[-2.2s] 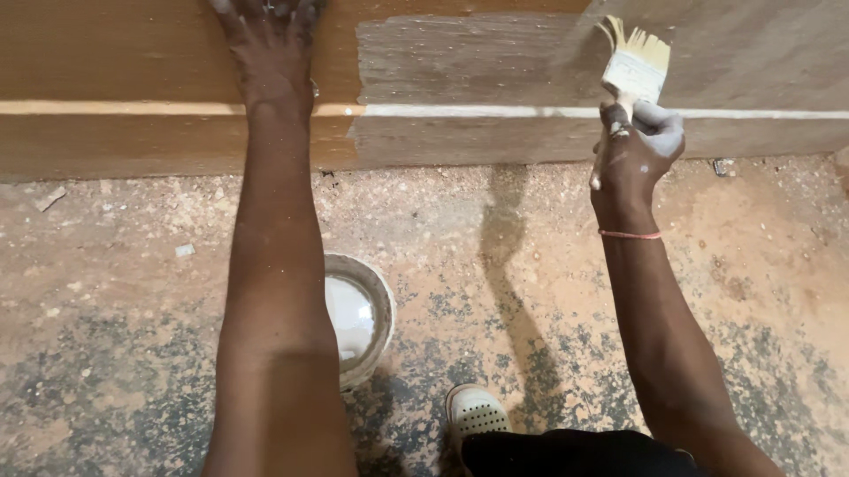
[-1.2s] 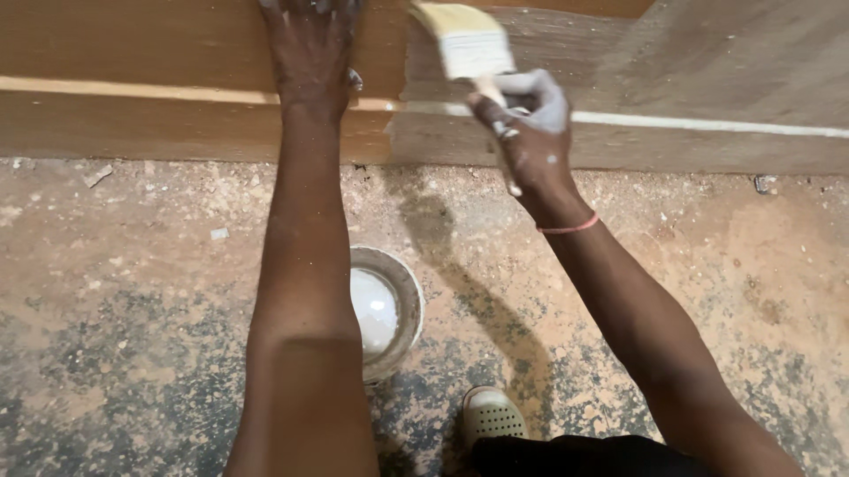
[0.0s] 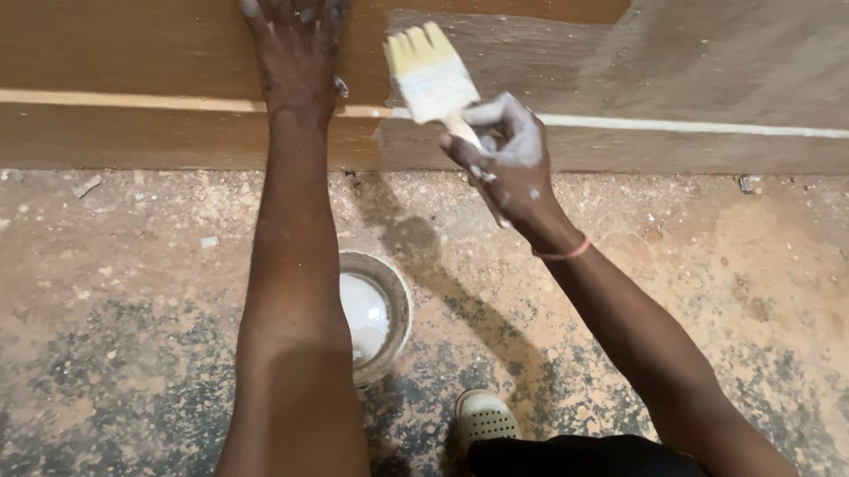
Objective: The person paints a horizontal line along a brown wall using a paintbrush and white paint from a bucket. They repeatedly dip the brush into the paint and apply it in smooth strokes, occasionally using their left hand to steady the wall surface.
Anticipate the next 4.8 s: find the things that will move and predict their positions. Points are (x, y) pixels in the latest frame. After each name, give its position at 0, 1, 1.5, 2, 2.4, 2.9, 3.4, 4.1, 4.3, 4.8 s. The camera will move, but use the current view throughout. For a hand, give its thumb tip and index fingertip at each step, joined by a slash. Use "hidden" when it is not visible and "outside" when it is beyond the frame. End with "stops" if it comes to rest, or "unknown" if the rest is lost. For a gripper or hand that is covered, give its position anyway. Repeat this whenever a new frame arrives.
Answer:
white paintbrush with pale yellow bristles: (442, 99) (613, 79) (633, 75) (515, 75) (684, 77) (536, 74) (672, 62) (723, 83) (662, 53) (596, 35)
right hand: (443, 133)/(467, 125) (596, 97)/(619, 101) (622, 101)/(642, 98) (526, 106)/(545, 100) (661, 93)/(682, 96) (549, 106)/(565, 96) (656, 83)/(676, 87) (707, 88)/(721, 92) (649, 81)/(671, 76) (596, 55)/(609, 49)

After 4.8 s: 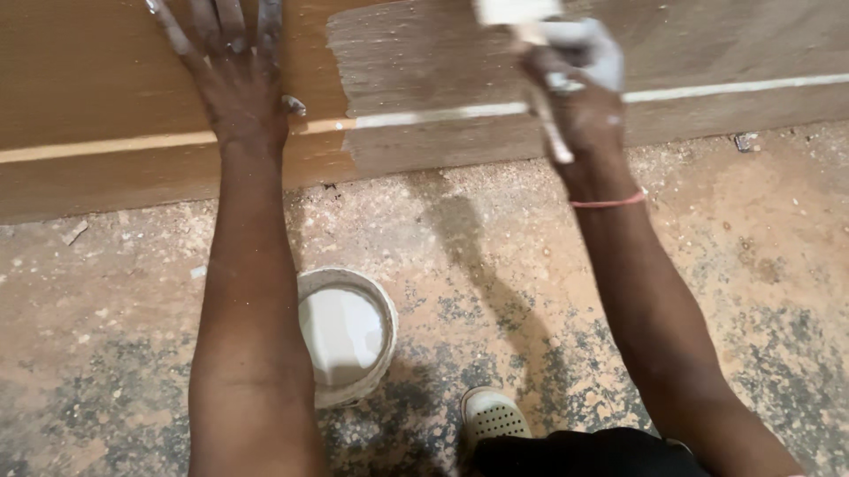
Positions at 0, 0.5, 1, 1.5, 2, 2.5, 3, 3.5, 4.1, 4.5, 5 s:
white paintbrush with pale yellow bristles: (521, 20) (642, 36) (530, 23) (447, 45) (600, 54) (431, 55) (491, 41) (587, 33) (444, 41) (590, 41) (444, 27)
right hand: (524, 41)/(540, 32) (615, 75)/(632, 59) (524, 87)/(550, 50) (458, 114)/(476, 73) (541, 100)/(582, 78) (453, 112)/(460, 79) (490, 112)/(513, 68) (588, 72)/(594, 53) (491, 65)/(456, 70) (585, 72)/(573, 55) (456, 68)/(443, 49)

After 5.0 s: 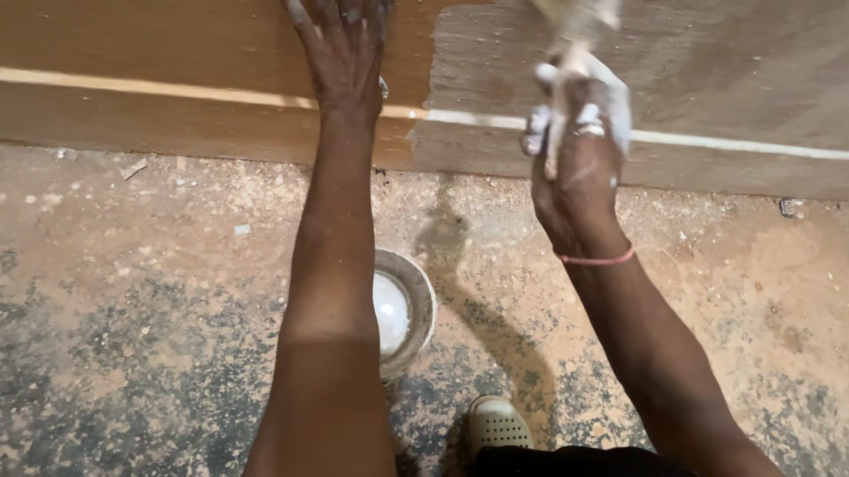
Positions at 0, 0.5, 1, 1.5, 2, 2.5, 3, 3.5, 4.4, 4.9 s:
white paintbrush with pale yellow bristles: (578, 37) (540, 54) (471, 57) (540, 32) (527, 32) (482, 44) (549, 54) (541, 75) (495, 91) (547, 106)
left hand: (363, 80)/outside (381, 77)/outside (382, 78)/outside (380, 74)/outside (381, 75)/outside (385, 77)/outside (379, 77)/outside (380, 81)/outside (374, 78)/outside (372, 83)/outside
right hand: (581, 77)/(566, 59) (537, 96)/(522, 83) (524, 79)/(491, 71) (560, 49)/(529, 39) (510, 93)/(531, 63) (495, 108)/(514, 77) (550, 113)/(535, 93) (518, 121)/(517, 111) (516, 135)/(511, 124) (544, 143)/(534, 141)

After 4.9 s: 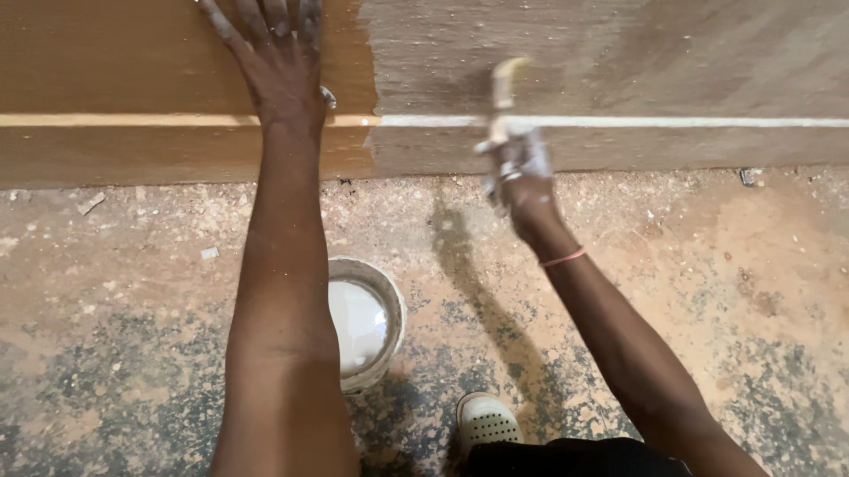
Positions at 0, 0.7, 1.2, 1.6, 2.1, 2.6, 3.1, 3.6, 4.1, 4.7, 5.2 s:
white paintbrush with pale yellow bristles: (501, 99) (546, 128) (580, 130) (553, 101) (514, 63) (363, 295) (362, 306) (402, 280) (452, 279) (440, 313) (572, 155)
left hand: (330, 96)/outside (332, 105)/outside (331, 106)/outside (332, 103)/outside (297, 103)/(289, 2) (202, 132)/(214, 57) (215, 137)/(250, 86) (271, 148)/(285, 92) (289, 149)/(301, 112) (348, 146)/(351, 131) (375, 115)/(390, 53)
right hand: (503, 136)/(495, 135) (536, 159)/(542, 147) (555, 156)/(569, 153) (564, 144)/(568, 125) (523, 108)/(523, 94) (411, 284)/(382, 288) (386, 301)/(388, 299) (431, 267)/(419, 270) (495, 250)/(458, 262) (480, 311)/(475, 304) (601, 195)/(593, 198)

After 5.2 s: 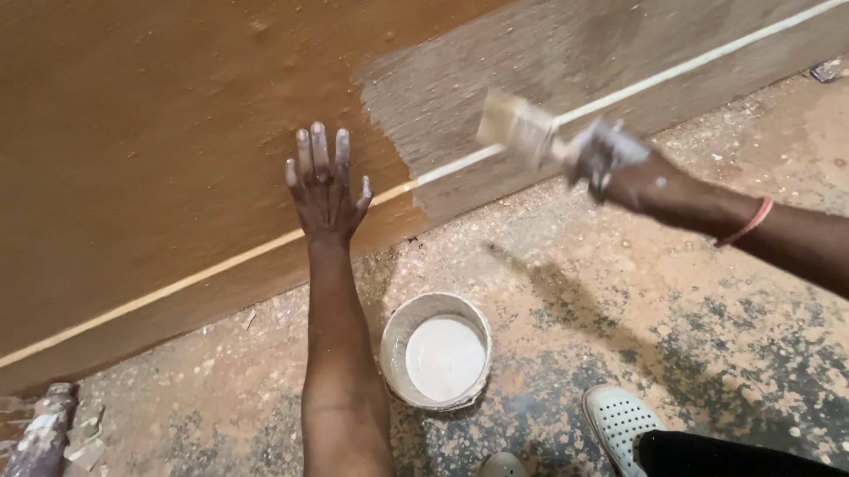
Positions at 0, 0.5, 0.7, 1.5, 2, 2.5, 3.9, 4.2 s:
white paintbrush with pale yellow bristles: (531, 134) (629, 10) (569, 4) (535, 26) outside (501, 50) (456, 34) outside
left hand: (364, 179)/(341, 133) (365, 185)/(340, 110) (355, 182)/(339, 109) (354, 181)/(338, 114) (338, 172)/(339, 110) (340, 180)/(341, 112) (335, 186)/(342, 115) (331, 184)/(341, 115)
right hand: (578, 157)/(576, 161) (615, 15)/(618, 6) (592, 47)/(589, 34) (552, 76)/(558, 54) (535, 6)/outside (514, 82)/(524, 61) (481, 50)/(485, 36) (467, 7)/(475, 1)

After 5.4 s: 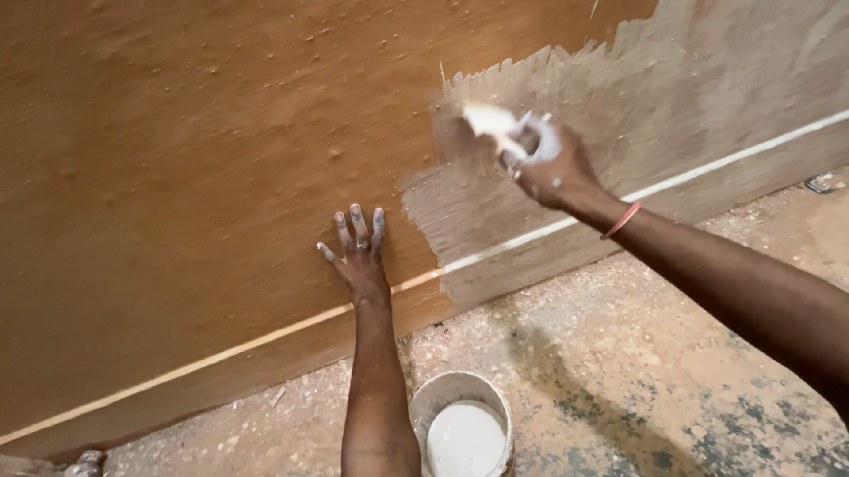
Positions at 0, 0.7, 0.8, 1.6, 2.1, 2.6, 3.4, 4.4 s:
white paintbrush with pale yellow bristles: (492, 123) (498, 122) (524, 77) (546, 83) (571, 55) (554, 139) (606, 69) (511, 200)
right hand: (504, 155)/(515, 146) (519, 153)/(523, 143) (528, 114)/(538, 104) (560, 121)/(568, 114) (586, 102)/(591, 94) (580, 152)/(582, 145) (610, 109)/(619, 95) (516, 211)/(521, 190)

